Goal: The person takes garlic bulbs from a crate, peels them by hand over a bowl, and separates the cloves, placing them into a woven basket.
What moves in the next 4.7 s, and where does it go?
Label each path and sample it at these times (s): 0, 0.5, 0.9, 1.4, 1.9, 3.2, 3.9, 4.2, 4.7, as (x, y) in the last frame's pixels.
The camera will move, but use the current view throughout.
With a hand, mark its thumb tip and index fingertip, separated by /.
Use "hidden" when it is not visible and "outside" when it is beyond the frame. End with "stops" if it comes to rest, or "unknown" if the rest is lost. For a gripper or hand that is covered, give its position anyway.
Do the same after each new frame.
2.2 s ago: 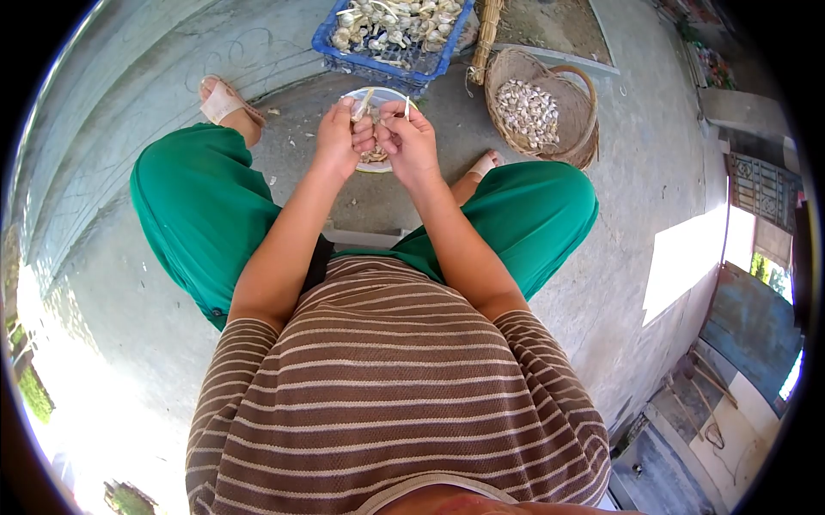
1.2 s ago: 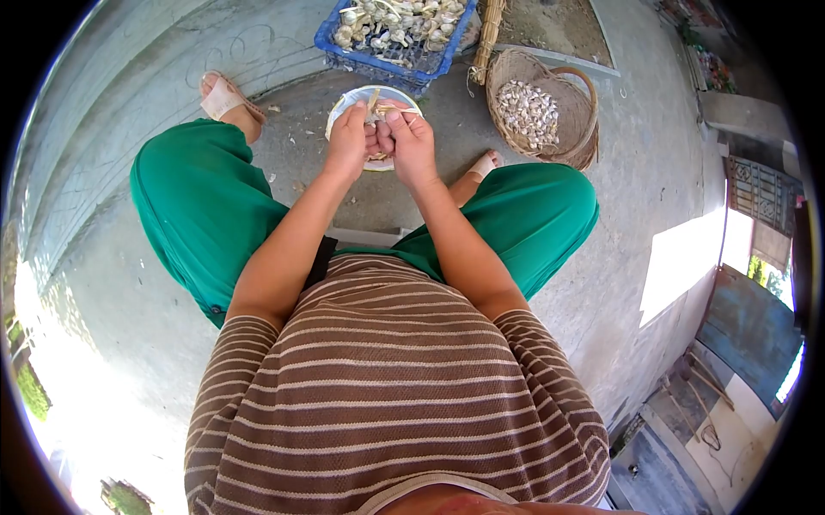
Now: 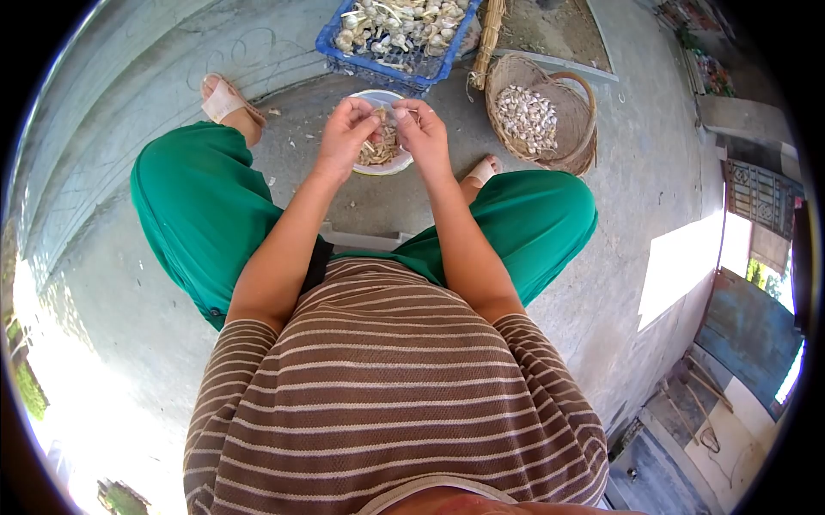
garlic bulb with long dry stem: (384, 117) (384, 120) (383, 117) (531, 107) hidden hidden hidden hidden hidden
white garlic bulb: hidden hidden hidden hidden hidden (372, 82) (377, 117) (374, 114) (384, 113)
left hand: (378, 117)/(374, 111) (378, 117)/(381, 115) (379, 116)/(381, 117) (385, 119)/(388, 114) (397, 111)/(401, 105) (360, 81)/(360, 71) (363, 102)/(383, 108) (360, 104)/(374, 107) (388, 121)/(389, 100)
right hand: (397, 113)/(395, 110) (396, 114)/(390, 118) (393, 115)/(383, 112) (540, 111)/(522, 93) (436, 39)/(434, 38) (392, 86)/(390, 85) (402, 98)/(400, 109) (392, 108)/(391, 101) (397, 109)/(394, 110)

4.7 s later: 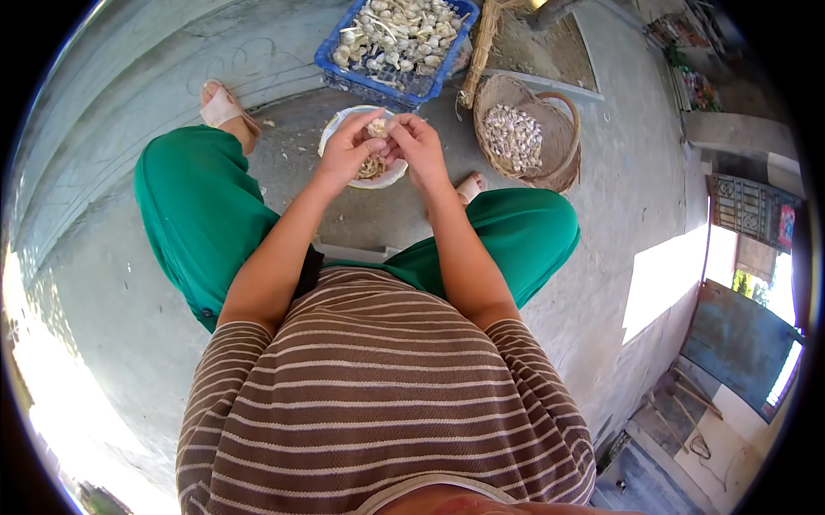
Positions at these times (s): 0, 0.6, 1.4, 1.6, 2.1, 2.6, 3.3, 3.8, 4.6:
white garlic bulb: (378, 127) (379, 133) (378, 130) (377, 131) (385, 140) (358, 125) (367, 134) (366, 135) (373, 132)
left hand: (381, 136)/(383, 116) (374, 139)/(381, 123) (371, 138)/(381, 120) (372, 144)/(387, 122) (375, 150)/(391, 130) (361, 122)/(363, 117) (378, 134)/(377, 130) (375, 137)/(374, 135) (377, 145)/(381, 124)
right hand: (391, 125)/(387, 125) (391, 132)/(388, 133) (392, 131)/(389, 129) (386, 133)/(385, 131) (386, 139)/(384, 132) (385, 131)/(384, 124) (391, 129)/(390, 130) (381, 132)/(382, 124) (442, 108)/(438, 99)

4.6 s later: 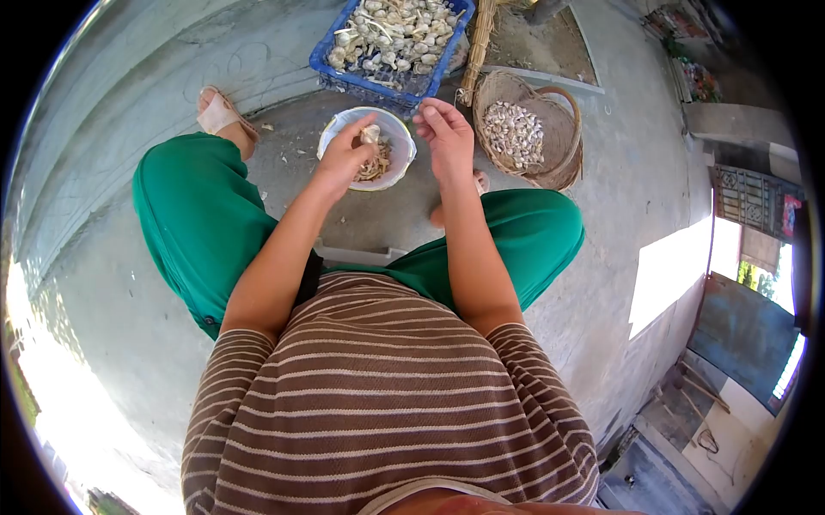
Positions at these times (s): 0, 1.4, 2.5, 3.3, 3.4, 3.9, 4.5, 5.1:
white garlic bulb: (370, 134) (371, 122) (376, 129) (370, 126) (374, 128) (449, 129) hidden hidden
left hand: (374, 148)/(377, 126) (373, 135)/(370, 114) (373, 141)/(375, 118) (360, 121)/(373, 115) (364, 122)/(375, 116) (374, 136)/(371, 129) (384, 124)/(391, 120) (369, 115)/(376, 111)
right hand: (439, 107)/(435, 98) (397, 123)/(395, 119) (382, 128)/(379, 134) (397, 125)/(389, 125) (399, 123)/(393, 123) (467, 117)/(456, 114) (437, 69)/(440, 64) (401, 69)/(401, 63)

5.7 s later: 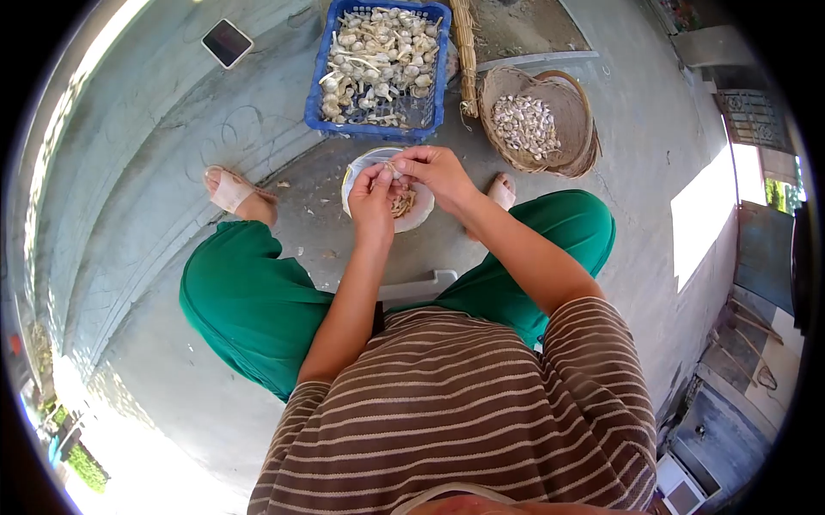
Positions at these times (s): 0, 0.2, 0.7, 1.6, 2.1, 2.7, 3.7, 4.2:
white garlic bulb: (392, 170) (404, 182) (400, 191) (407, 203) (408, 204) (404, 194) stops
left hand: (386, 171)/(388, 165) (392, 181)/(392, 175) (390, 196)/(390, 190) (402, 201)/(403, 194) (406, 204)/(408, 197) (389, 192)/(393, 184) (391, 193)/(399, 186) (401, 196)/(405, 190)
right hand: (395, 166)/(392, 164) (418, 176)/(412, 176) (413, 194)/(409, 197) (416, 200)/(412, 199) (408, 202)/(407, 205) (425, 184)/(420, 182) (425, 184)/(418, 190) (406, 203)/(408, 203)

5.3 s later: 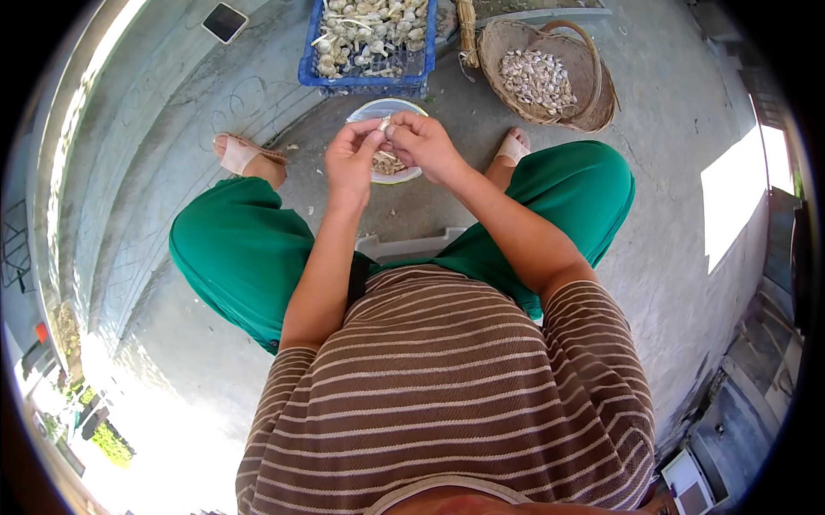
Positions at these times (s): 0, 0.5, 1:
white garlic bulb: (385, 129) (457, 104) hidden
right hand: (388, 129)/(385, 134) (471, 84)/(458, 91) (434, 37)/(429, 36)

